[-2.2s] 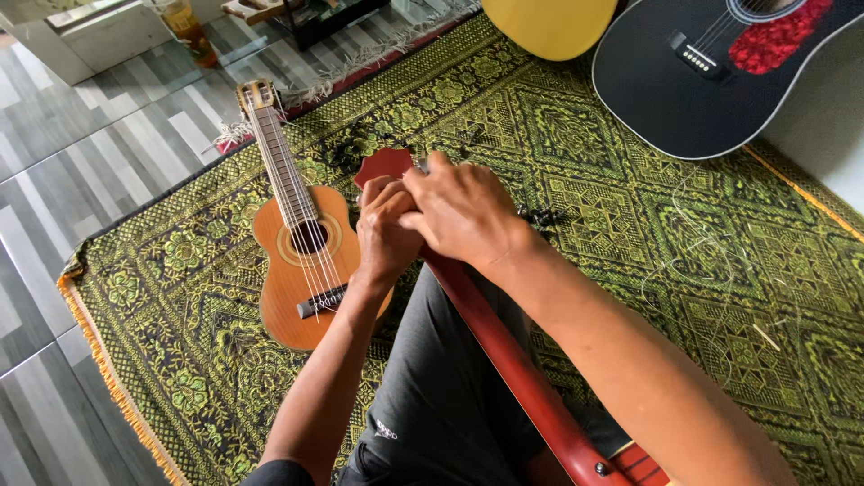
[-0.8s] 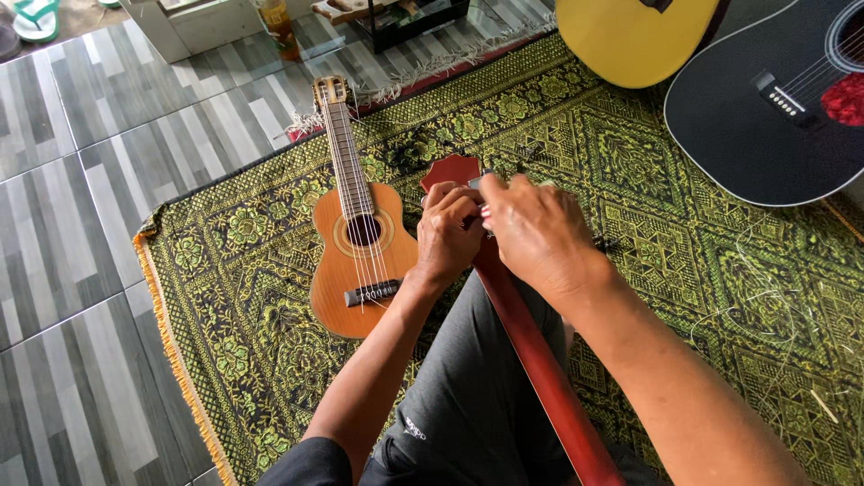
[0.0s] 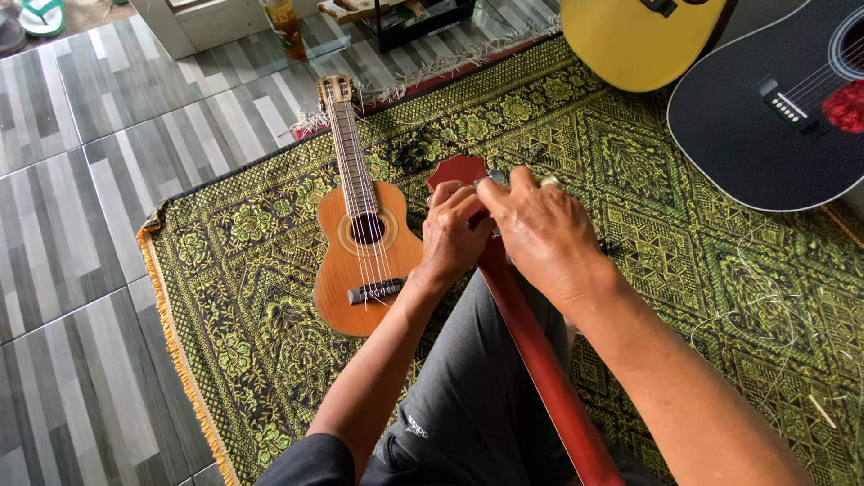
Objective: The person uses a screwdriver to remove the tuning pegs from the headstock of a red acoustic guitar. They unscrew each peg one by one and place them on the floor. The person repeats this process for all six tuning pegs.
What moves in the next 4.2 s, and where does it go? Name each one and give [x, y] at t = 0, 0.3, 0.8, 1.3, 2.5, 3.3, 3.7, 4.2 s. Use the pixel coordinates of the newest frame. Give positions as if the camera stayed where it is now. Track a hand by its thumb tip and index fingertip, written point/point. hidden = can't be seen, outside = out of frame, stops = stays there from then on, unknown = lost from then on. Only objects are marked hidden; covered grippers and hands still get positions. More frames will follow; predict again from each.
stars-and-stripes screwdriver: hidden hidden hidden hidden [495, 209] hidden hidden [606, 230]
right hand: [511, 210]/[491, 197] [491, 229]/[488, 208] [504, 216]/[483, 205] [493, 205]/[517, 177] [503, 214]/[502, 187] [491, 210]/[505, 188] [465, 213]/[485, 186] [487, 216]/[486, 195]

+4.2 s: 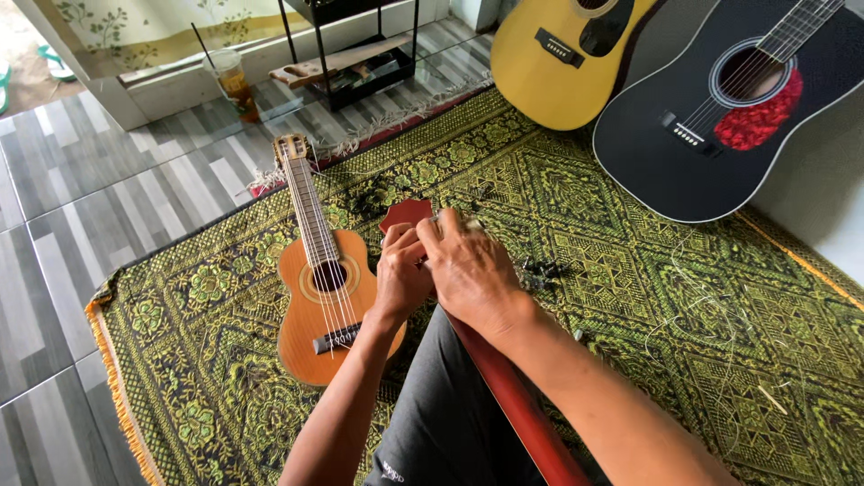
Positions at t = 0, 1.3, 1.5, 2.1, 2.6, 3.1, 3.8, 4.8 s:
stars-and-stripes screwdriver: [537, 255] [705, 191] [431, 226] hidden hidden hidden hidden [612, 319]
red acoustic guitar: [508, 392] [522, 404] [521, 405] outside outside outside outside [567, 458]
left hand: [436, 253]/[430, 261] [446, 248]/[437, 251] [438, 254]/[437, 250] [430, 261]/[431, 243] [422, 252]/[420, 239] [432, 259]/[427, 242] [435, 265]/[431, 253] [437, 253]/[432, 254]
right hand: [433, 253]/[430, 234] [437, 249]/[432, 233] [448, 253]/[432, 234] [418, 262]/[431, 237] [433, 239]/[434, 244] [418, 276]/[419, 247] [423, 250]/[446, 245] [606, 330]/[618, 308]

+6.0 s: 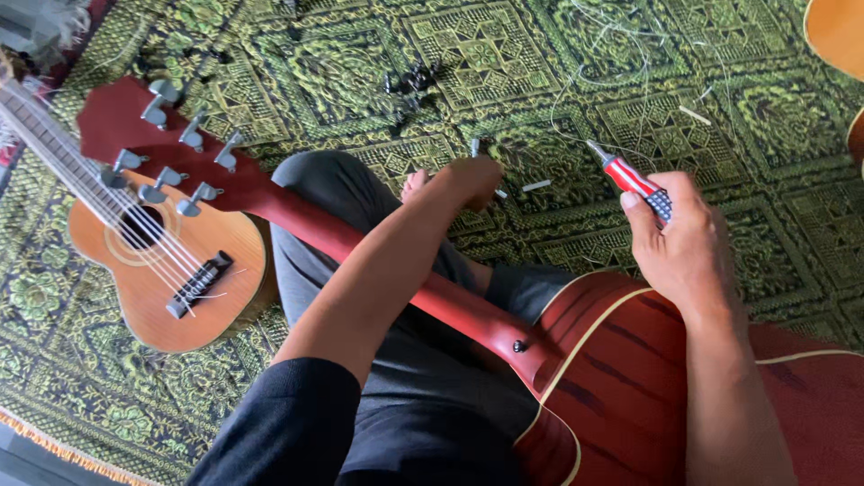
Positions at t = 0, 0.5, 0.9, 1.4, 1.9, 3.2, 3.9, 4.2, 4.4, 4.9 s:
stars-and-stripes screwdriver: [635, 184] [625, 184] [623, 184] [655, 172] [328, 184] [113, 116] [80, 117] [63, 117] [52, 117] [82, 137]
red acoustic guitar: [520, 351] [520, 351] [520, 351] [520, 351] [520, 351] [374, 241] stops
left hand: [477, 207]/[476, 199] [470, 205]/[472, 200] [469, 205]/[471, 200] [461, 174]/[446, 185] [112, 209]/[104, 212] [149, 142]/[122, 124] [152, 143]/[130, 131] [151, 139]/[140, 138] [153, 135]/[154, 138] [163, 127]/[154, 136]
right hand: [631, 197]/[648, 185] [622, 200]/[640, 186] [620, 200]/[639, 182] [647, 188]/[678, 160] [345, 202]/[328, 166] [115, 127]/[126, 96] [69, 99]/[60, 112] [71, 126]/[79, 139] [17, 131]/[51, 94] [89, 126]/[74, 124]

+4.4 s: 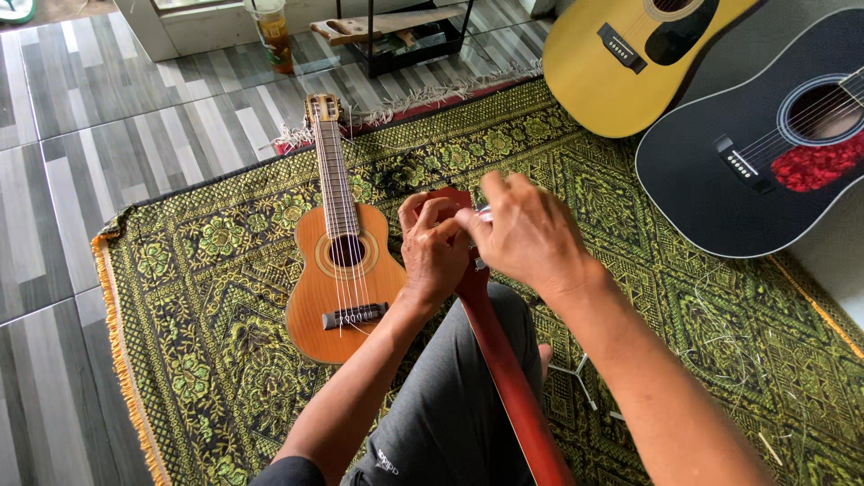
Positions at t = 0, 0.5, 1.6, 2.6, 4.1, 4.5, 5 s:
right hand: [469, 212]/[487, 204] [482, 224]/[471, 216] [471, 224]/[492, 209] [479, 226]/[473, 212] [479, 219]/[472, 204] [460, 209]/[488, 195] [460, 217]/[481, 200]

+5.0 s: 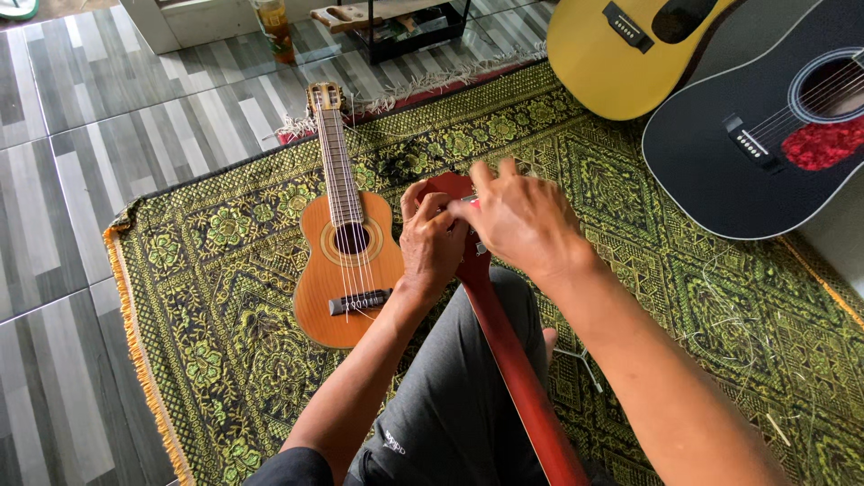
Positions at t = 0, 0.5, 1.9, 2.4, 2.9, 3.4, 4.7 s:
stars-and-stripes screwdriver: [474, 204] hidden [468, 206] [471, 205] [470, 209] [468, 207] [573, 248]
red acoustic guitar: [512, 362] [512, 363] [511, 366] [512, 365] [513, 364] [513, 364] [524, 378]
right hand: [462, 202]/[482, 184] [452, 200]/[477, 187] [474, 206]/[468, 192] [485, 205]/[469, 189] [488, 206]/[470, 198] [476, 204]/[477, 196] [586, 264]/[593, 247]

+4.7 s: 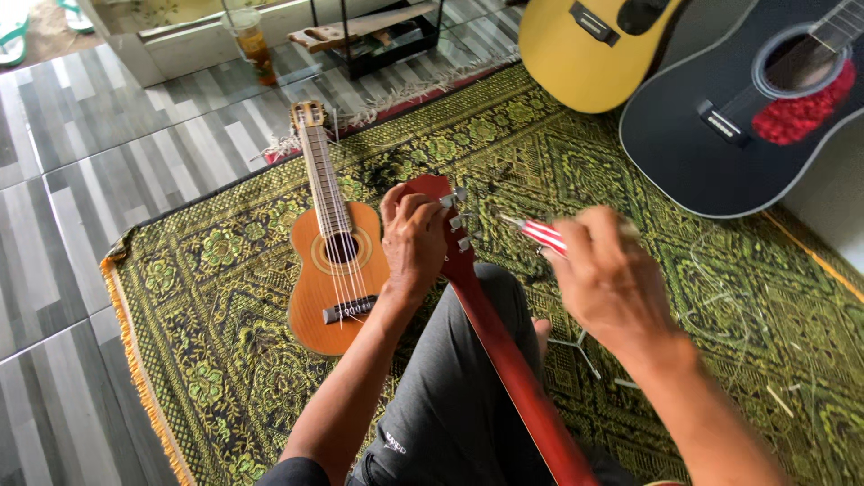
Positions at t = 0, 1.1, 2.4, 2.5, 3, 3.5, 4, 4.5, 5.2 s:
stars-and-stripes screwdriver: [543, 235] [731, 385] [721, 385] [721, 384] [716, 383] [712, 382] [728, 384] [648, 330] [452, 219]
red acoustic guitar: [508, 364] outside outside outside outside outside outside outside [514, 378]
left hand: [444, 209]/[440, 209] [624, 359]/[626, 355] [582, 355]/[585, 362] [582, 355]/[584, 361] [576, 356]/[582, 363] [577, 355]/[579, 364] [621, 350]/[621, 346] [467, 266]/[458, 274] [439, 231]/[429, 216]
right hand: [556, 249]/[562, 232] [732, 401]/[737, 392] [730, 402]/[728, 389] [732, 404]/[730, 390] [724, 400]/[722, 388] [719, 402]/[718, 391] [728, 395]/[736, 382] [644, 340]/[645, 321] [454, 221]/[468, 218]

